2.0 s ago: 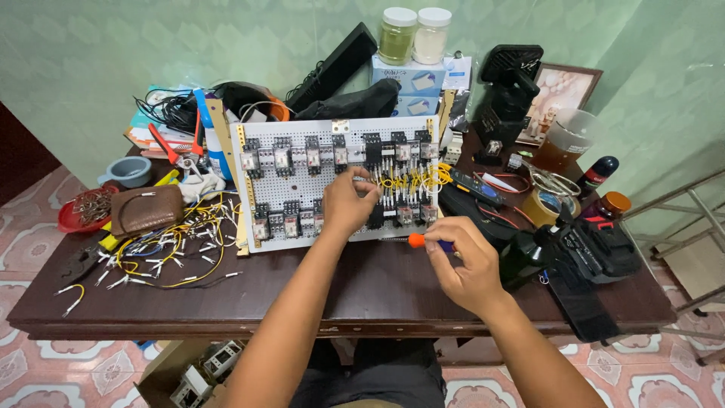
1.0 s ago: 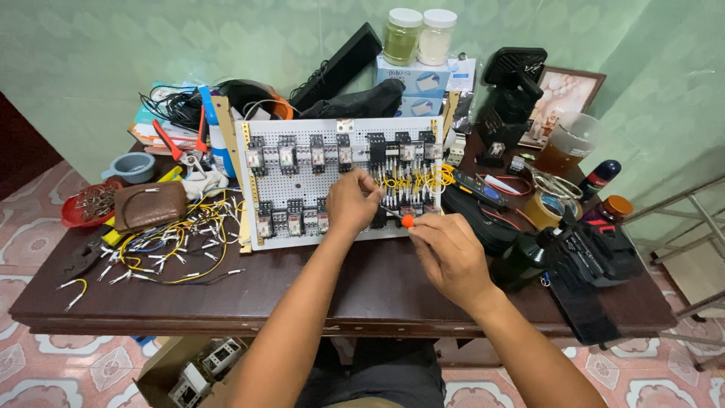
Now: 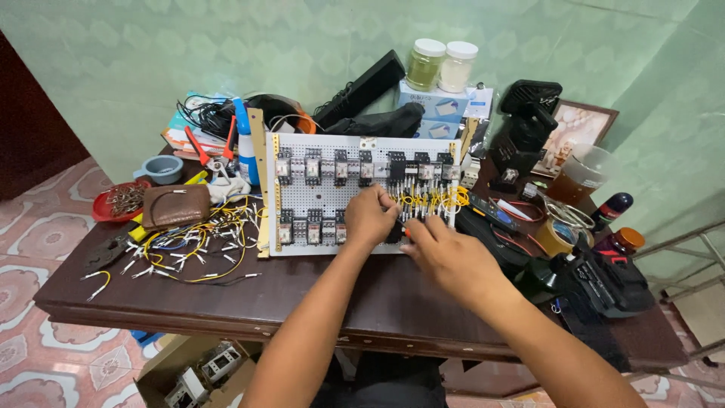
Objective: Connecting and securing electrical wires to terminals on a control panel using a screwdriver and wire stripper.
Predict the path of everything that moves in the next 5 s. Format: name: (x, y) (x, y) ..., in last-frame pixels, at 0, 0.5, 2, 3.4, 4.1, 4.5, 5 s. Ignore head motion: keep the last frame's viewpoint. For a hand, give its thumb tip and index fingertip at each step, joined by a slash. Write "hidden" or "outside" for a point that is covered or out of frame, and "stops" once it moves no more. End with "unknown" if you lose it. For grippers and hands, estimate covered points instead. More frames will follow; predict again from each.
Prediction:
orange and blue screwdriver: (408, 231) (413, 232) hidden (456, 313) stops
left hand: (397, 209)/(393, 209) (396, 209)/(391, 208) (398, 209)/(388, 210) (295, 205)/(293, 195) (202, 217)/(203, 208) (163, 209)/(163, 204) (155, 220)/(146, 215)
right hand: (410, 249)/(409, 228) (420, 246)/(414, 230) (408, 240)/(413, 238) (472, 282)/(471, 284) stops

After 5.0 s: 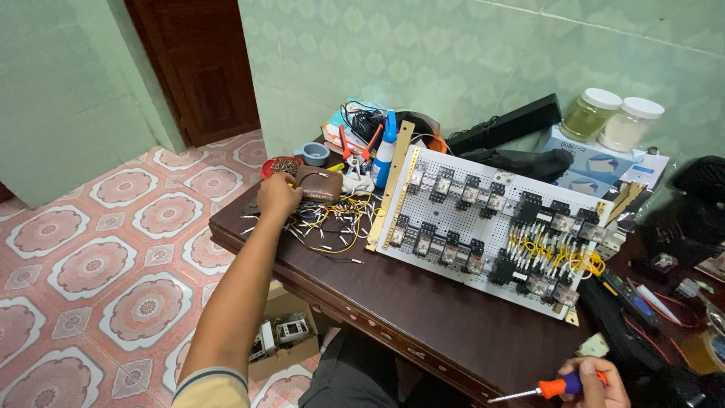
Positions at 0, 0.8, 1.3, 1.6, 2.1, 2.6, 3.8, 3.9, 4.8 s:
orange and blue screwdriver: (552, 388) (553, 389) (553, 391) (553, 391) (553, 391) (553, 390) (515, 370) (518, 370) (506, 382)
short yellow wire with white ferrules: hidden hidden hidden hidden hidden (326, 191) (474, 286) (472, 282) (477, 335)
short black wire with white ferrules: (307, 176) (309, 171) (322, 179) stops
left hand: (301, 189)/(295, 184) (305, 182)/(306, 182) (317, 201)/(314, 201) (313, 231)/(308, 223) (311, 223)/(309, 225) (311, 194)/(315, 195) (477, 313)/(474, 317) (476, 316)/(473, 320) (478, 314)/(487, 313)
right hand: (583, 360)/(577, 365) (585, 362)/(578, 367) (584, 363)/(576, 368) (583, 362)/(577, 366) (586, 363)/(579, 364) (583, 360)/(577, 363) (491, 337)/(490, 333) (496, 336)/(495, 330) (503, 329)/(502, 332)

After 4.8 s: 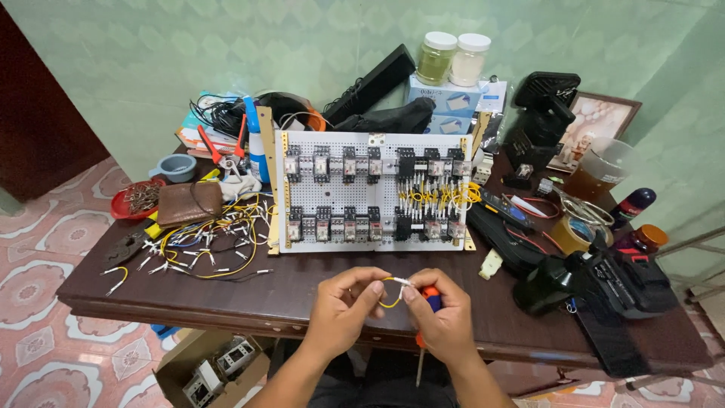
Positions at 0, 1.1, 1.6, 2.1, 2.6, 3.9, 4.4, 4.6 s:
orange and blue screwdriver: (423, 335) (426, 317) (422, 326) (427, 325) (423, 308) (431, 315) (423, 318) (433, 308)
short yellow wire with white ferrules: (387, 304) (382, 293) (397, 298) (395, 311) (390, 314) (388, 287) (381, 297) (396, 284)
left hand: (382, 285)/(391, 280) (390, 294)/(392, 287) (393, 294)/(387, 297) (389, 299)/(392, 294) (389, 289)/(391, 296) (377, 317)/(384, 308) (366, 295)/(365, 289) (387, 287)/(386, 287)
right hand: (407, 289)/(408, 291) (397, 283)/(400, 290) (402, 274)/(403, 286) (399, 281)/(396, 285) (390, 278)/(395, 289) (404, 306)/(399, 294) (392, 308)/(389, 305) (407, 288)/(407, 297)

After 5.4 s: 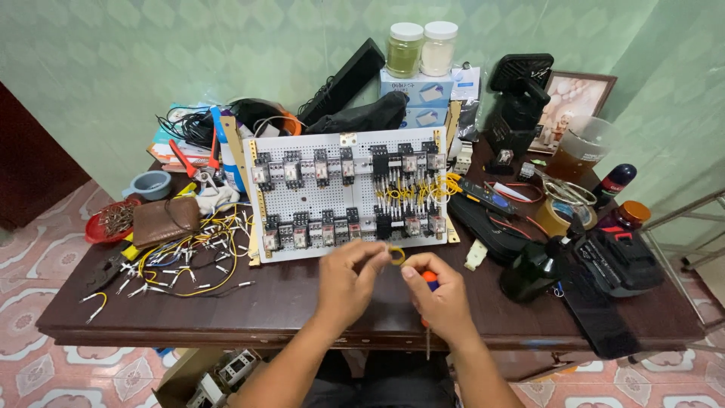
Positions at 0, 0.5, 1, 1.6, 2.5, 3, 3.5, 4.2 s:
orange and blue screwdriver: (428, 313) (454, 313) (446, 319) (445, 318) (444, 320) (444, 320) (447, 315) (426, 205)
short yellow wire with white ferrules: (398, 254) (378, 187) (385, 190) (385, 190) (386, 191) (385, 190) (388, 193) (392, 190)
left hand: (388, 254)/(393, 254) (372, 184)/(373, 188) (381, 183)/(381, 192) (377, 183)/(379, 191) (377, 189)/(381, 198) (378, 188)/(382, 197) (377, 189)/(378, 200) (379, 191)/(382, 195)
right hand: (405, 270)/(405, 276) (444, 260)/(444, 264) (428, 270)/(428, 278) (427, 271)/(426, 277) (424, 273)/(425, 279) (423, 273)/(425, 278) (433, 277)/(427, 262) (422, 197)/(419, 192)

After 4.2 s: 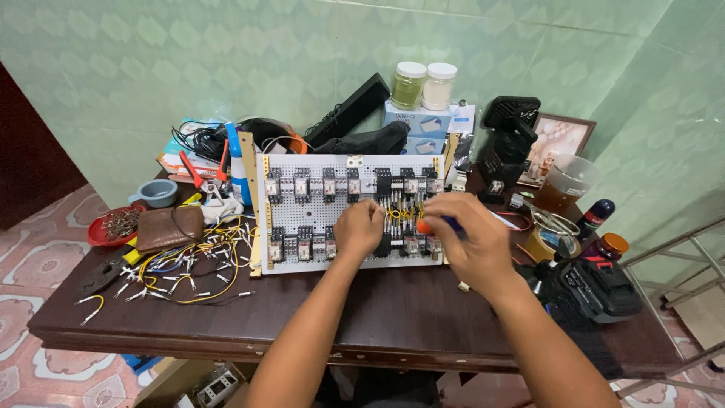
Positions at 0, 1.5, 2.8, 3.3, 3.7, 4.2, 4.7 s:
right hand: (424, 218)/(421, 213) (395, 197)/(371, 187) (393, 209)/(387, 205) (389, 214)/(389, 206) (399, 217)/(390, 209) (403, 210)/(394, 200) (396, 206)/(404, 207)

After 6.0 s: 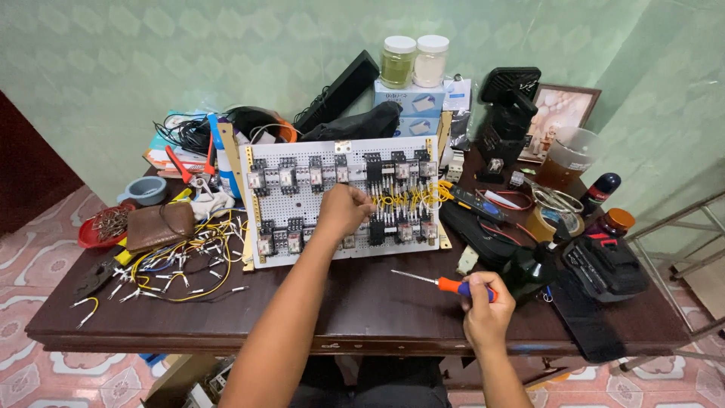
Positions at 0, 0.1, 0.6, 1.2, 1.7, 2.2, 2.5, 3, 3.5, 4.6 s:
orange and blue screwdriver: (449, 284) (450, 285) (439, 290) (441, 290) (441, 290) (441, 290) (438, 288) (416, 249) (387, 235) (385, 228)
right hand: (474, 277)/(468, 286) (475, 277)/(468, 287) (461, 279)/(457, 289) (463, 279)/(460, 290) (464, 280)/(460, 291) (463, 280)/(459, 291) (461, 281)/(457, 289) (419, 254)/(428, 253) (392, 246)/(384, 241) (387, 242)/(362, 230)

